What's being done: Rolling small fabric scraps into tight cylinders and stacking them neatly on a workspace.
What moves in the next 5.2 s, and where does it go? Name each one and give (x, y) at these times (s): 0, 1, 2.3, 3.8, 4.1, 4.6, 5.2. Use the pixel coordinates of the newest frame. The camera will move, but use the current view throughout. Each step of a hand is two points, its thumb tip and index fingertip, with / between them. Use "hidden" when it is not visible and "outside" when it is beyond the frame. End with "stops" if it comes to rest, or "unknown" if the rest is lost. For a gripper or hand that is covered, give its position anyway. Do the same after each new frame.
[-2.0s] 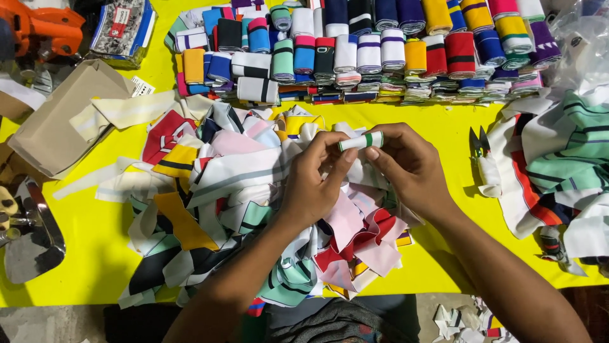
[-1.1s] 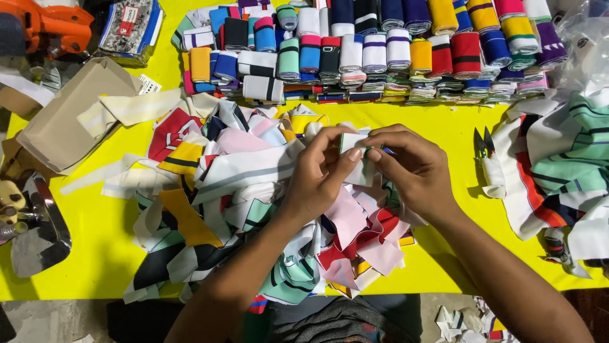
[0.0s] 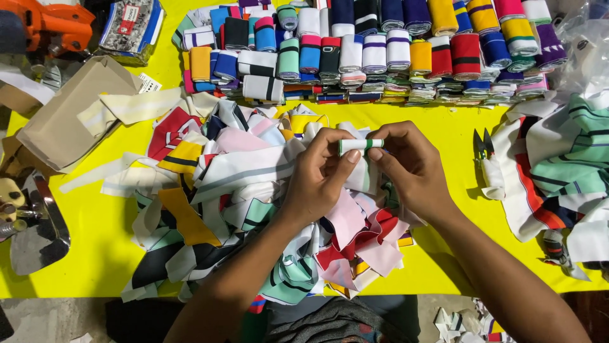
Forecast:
right hand: (374, 152)/(371, 138) (385, 155)/(373, 142) (372, 153)/(361, 141) (372, 153)/(371, 125) (375, 152)/(367, 139) (377, 154)/(367, 140) (382, 146)/(373, 134)

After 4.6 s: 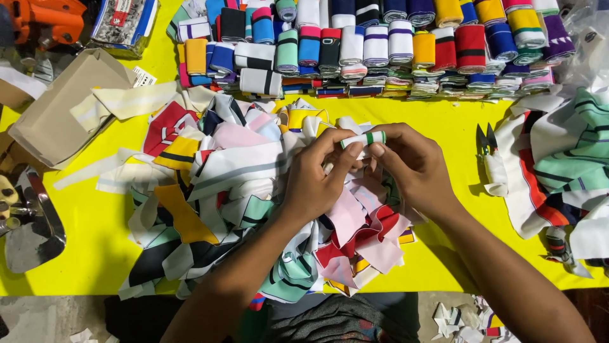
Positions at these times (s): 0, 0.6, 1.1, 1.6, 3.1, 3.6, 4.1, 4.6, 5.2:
white fabric strip with green stripe: (363, 140) (365, 144) (364, 143) (367, 145) hidden hidden hidden hidden (488, 5)
left hand: (359, 148)/(361, 141) (351, 145)/(360, 140) (360, 149)/(363, 142) (366, 156)/(365, 147) (448, 75)/(452, 44) (472, 58)/(470, 3) (397, 15)/(396, 17) (379, 14)/(385, 19) (337, 139)/(350, 130)
right hand: (377, 151)/(366, 136) (382, 142)/(373, 130) (379, 145)/(372, 130) (384, 142)/(379, 126) unknown

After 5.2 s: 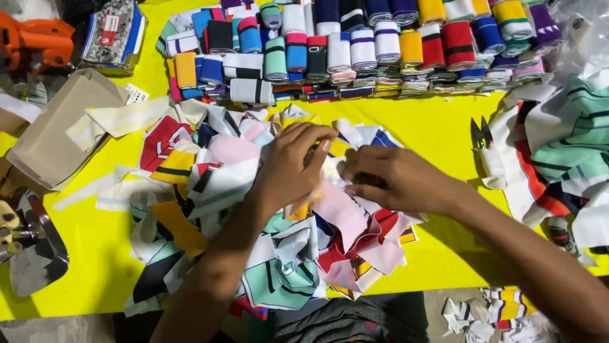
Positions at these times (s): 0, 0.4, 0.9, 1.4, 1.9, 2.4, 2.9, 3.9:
white fabric strip with yellow and purple stripes: (332, 170) (359, 180) (410, 180) (400, 182) (432, 160) (403, 194) (382, 157) (364, 158)
left hand: (327, 142)/(340, 132) (351, 171)/(355, 160) (355, 175)/(359, 168) (376, 175)/(381, 156) (437, 206)/(431, 197) (412, 276)/(374, 264) (381, 165)/(362, 108) (369, 167)/(364, 134)
right hand: (346, 188)/(348, 178) (388, 180)/(385, 181) (432, 163)/(423, 163) (438, 150)/(441, 147) (401, 163)/(378, 136) (414, 135)/(389, 116) (405, 160)/(369, 128) (375, 151)/(373, 139)

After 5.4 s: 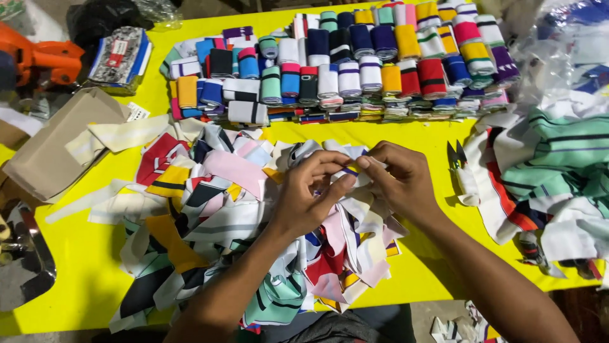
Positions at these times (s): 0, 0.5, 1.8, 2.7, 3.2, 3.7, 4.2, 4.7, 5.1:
left hand: (349, 175)/(349, 159) (349, 170)/(349, 161) (343, 168)/(342, 154) (339, 166)/(341, 158) (322, 164)/(339, 163) (344, 171)/(346, 160) (346, 168)/(346, 166) (344, 170)/(344, 160) (336, 171)/(343, 162)
right hand: (361, 161)/(365, 174) (363, 167)/(360, 156) (360, 169)/(354, 158) (361, 171)/(354, 161) (366, 171)/(355, 164) (357, 171)/(349, 155) (357, 168)/(352, 158) (356, 173)/(349, 161) (362, 173)/(354, 163)

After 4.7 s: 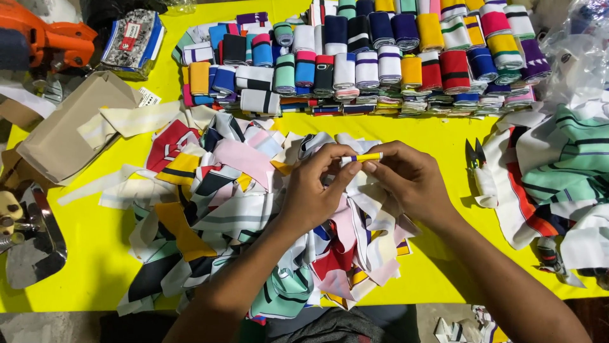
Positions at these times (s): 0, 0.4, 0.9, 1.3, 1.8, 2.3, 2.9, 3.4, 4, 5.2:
left hand: (356, 164)/(356, 154) (348, 165)/(355, 156) (355, 167)/(361, 163) (359, 169)/(357, 152) (354, 163)/(356, 154) (353, 162)/(354, 152) (353, 163)/(353, 155) (355, 165)/(354, 158) (359, 164)/(350, 150) (339, 162)/(349, 144)
right hand: (368, 168)/(361, 155) (374, 168)/(366, 157) (370, 166)/(364, 145) (369, 166)/(361, 160) (371, 165)/(363, 156) (369, 164)/(361, 153) (369, 164)/(362, 158) (373, 163)/(361, 157) (371, 161)/(357, 154) (383, 169)/(371, 159)

